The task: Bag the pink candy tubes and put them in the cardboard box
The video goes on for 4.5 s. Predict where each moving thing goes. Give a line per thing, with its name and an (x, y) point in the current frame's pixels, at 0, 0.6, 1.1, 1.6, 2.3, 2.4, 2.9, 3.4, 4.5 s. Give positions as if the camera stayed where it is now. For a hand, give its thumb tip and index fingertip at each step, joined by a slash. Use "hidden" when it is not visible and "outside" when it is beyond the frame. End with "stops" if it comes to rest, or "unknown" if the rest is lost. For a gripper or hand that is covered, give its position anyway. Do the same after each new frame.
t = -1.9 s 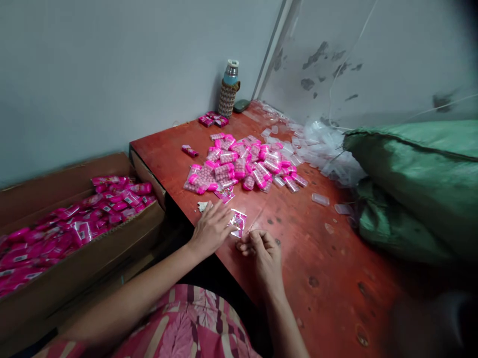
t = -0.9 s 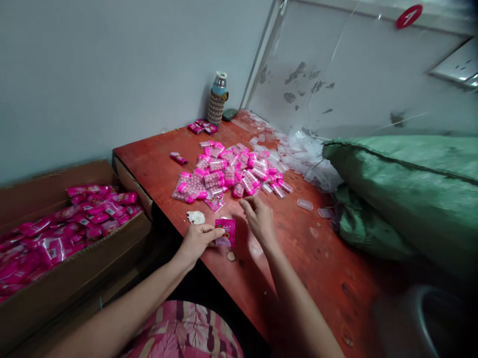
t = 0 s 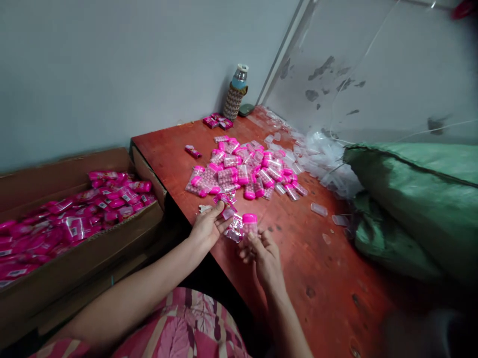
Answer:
pink printed wrapper: (226, 207) (235, 213) (242, 215) (245, 216) (244, 216) (243, 215) (243, 217) (244, 220) (242, 208)
pink-capped candy tube: (250, 226) (245, 231) (244, 233) (244, 231) (244, 231) (243, 230) (243, 232) (244, 236) (246, 231)
left hand: (223, 203)/(222, 205) (233, 209)/(232, 211) (246, 221)/(243, 219) (250, 227)/(248, 236) (245, 224)/(244, 234) (243, 221)/(242, 230) (245, 224)/(242, 232) (246, 229)/(244, 238) (238, 213)/(243, 218)
right hand: (250, 232)/(249, 232) (245, 239)/(244, 237) (241, 239)/(242, 237) (244, 239)/(245, 238) (244, 239)/(244, 240) (242, 241)/(244, 240) (243, 241)/(242, 242) (245, 242)/(243, 244) (252, 241)/(248, 238)

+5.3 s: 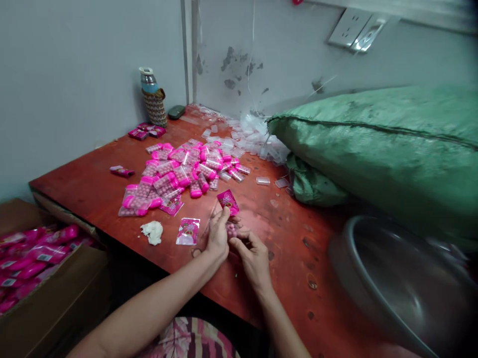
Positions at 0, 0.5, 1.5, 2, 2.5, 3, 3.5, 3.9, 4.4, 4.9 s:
pink printed wrapper: (228, 204) (257, 207) (268, 204) (262, 203) (276, 206) stops
pink-capped candy tube: (232, 225) (251, 220) (252, 217) (249, 217) (247, 217) (243, 221) (238, 229) (239, 228) (237, 224) (233, 237)
left hand: (230, 207)/(234, 215) (253, 210)/(254, 221) (252, 212)/(252, 218) (253, 211)/(253, 220) (251, 210)/(252, 218) (234, 200)/(238, 199) (234, 204)/(239, 201) (234, 203)/(240, 202) (231, 203)/(237, 201) (231, 223)/(232, 213)
right hand: (235, 241)/(234, 238) (259, 198)/(257, 200) (267, 194)/(266, 196) (259, 197)/(257, 201) (259, 206)/(259, 195) (247, 222)/(247, 214) (240, 231)/(240, 233) (241, 231)/(241, 230) (238, 227)/(239, 230) (247, 220)/(245, 211)

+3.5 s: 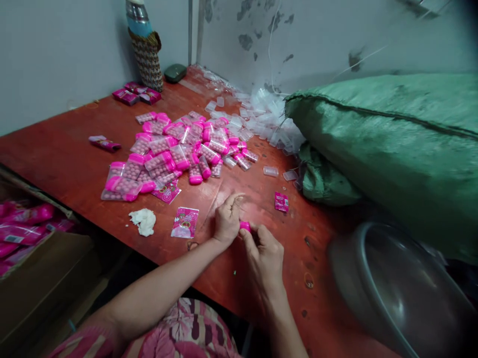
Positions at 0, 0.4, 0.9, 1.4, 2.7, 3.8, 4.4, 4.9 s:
pink printed wrapper: (282, 202) (282, 202) (282, 202) (282, 202) (237, 213) (210, 210) (207, 209) (216, 210)
pink-capped candy tube: (243, 228) (244, 226) (241, 221) (235, 234) (234, 242) (225, 233) (221, 239) (218, 238)
left hand: (240, 199)/(245, 195) (240, 198)/(246, 196) (236, 196)/(243, 195) (234, 220)/(235, 207) (237, 221)/(241, 221) (207, 208)/(207, 212) (202, 207)/(202, 210) (212, 211)/(212, 214)
right hand: (244, 231)/(244, 232) (245, 231)/(246, 228) (242, 226)/(242, 228) (252, 217)/(250, 206) (243, 223)/(249, 215) (229, 239)/(235, 222) (221, 247)/(220, 242) (217, 244)/(217, 244)

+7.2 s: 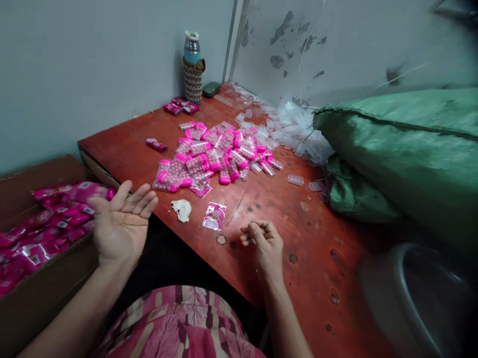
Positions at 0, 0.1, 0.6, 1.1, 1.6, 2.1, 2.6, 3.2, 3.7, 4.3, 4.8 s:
pink printed wrapper: (214, 216) (214, 216) (214, 216) (209, 212) (194, 205) (201, 204) (202, 209) (207, 213) (206, 210) (214, 208) (220, 207)
pink-capped candy tube: hidden hidden hidden hidden (234, 175) (232, 210) (228, 210) (230, 200) (239, 202) (226, 228) (228, 225)
left hand: (129, 198)/(150, 188) (175, 210)/(180, 196) (213, 223)/(221, 216) (212, 212)/(216, 218) (199, 204)/(200, 210) (205, 204)/(205, 207) (207, 207)/(207, 212) (217, 220)/(214, 227) (212, 206)/(210, 213) (213, 203)/(213, 206) (227, 213)/(226, 215)
right hand: (251, 224)/(252, 227) (252, 224)/(251, 228) (234, 220)/(234, 219) (220, 207)/(224, 201) (237, 174)/(229, 170) (238, 206)/(238, 198) (226, 214)/(231, 211) (220, 203)/(226, 199) (235, 206)/(233, 203) (221, 234)/(221, 238) (224, 232)/(223, 236)

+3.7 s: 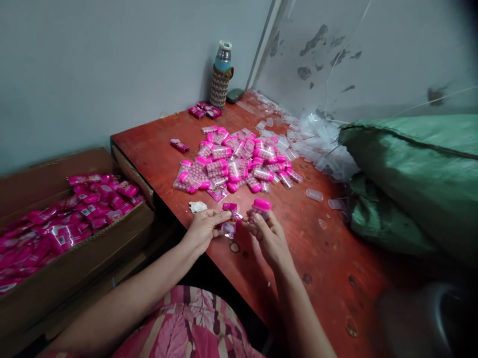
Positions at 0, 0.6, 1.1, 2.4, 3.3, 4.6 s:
pink printed wrapper: (229, 217) (236, 214) (243, 214) (230, 217) hidden hidden
pink-capped candy tube: (260, 212) (243, 237) (246, 234) (232, 221) hidden hidden
pink printed wrapper: hidden hidden hidden hidden (234, 224) (211, 216)
left hand: (231, 213)/(228, 218) (233, 209)/(232, 213) (248, 222)/(245, 223) (237, 232)/(236, 240) (230, 227)/(237, 222) (217, 206)/(213, 212)
right hand: (256, 216)/(252, 212) (239, 242)/(237, 245) (242, 240)/(239, 244) (238, 235)/(240, 233) (252, 229)/(250, 228) (245, 205)/(246, 195)

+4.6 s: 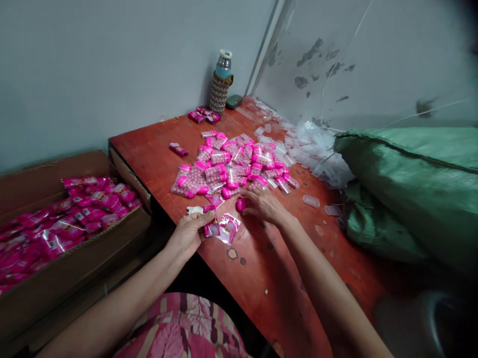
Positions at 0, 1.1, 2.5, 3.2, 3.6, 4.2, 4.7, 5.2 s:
pink printed wrapper: (210, 222) (225, 218) (231, 215) (233, 220) (229, 217) (230, 222) stops
pink-capped candy tube: (245, 204) (228, 238) (232, 231) (234, 245) (231, 235) (232, 235) (235, 237) (233, 230)
left hand: (216, 212)/(212, 217) (220, 209)/(219, 214) (237, 229)/(234, 233) (234, 229)/(235, 238) (236, 229)/(234, 235) (237, 231)/(235, 238) (236, 233)/(239, 240) (235, 237)/(237, 242)
right hand: (244, 210)/(245, 200) (231, 243)/(228, 239) (235, 243)/(236, 236) (239, 242)/(238, 240) (235, 247)/(236, 240) (235, 250)/(236, 242) (239, 244)/(240, 239) (237, 245)/(238, 240)

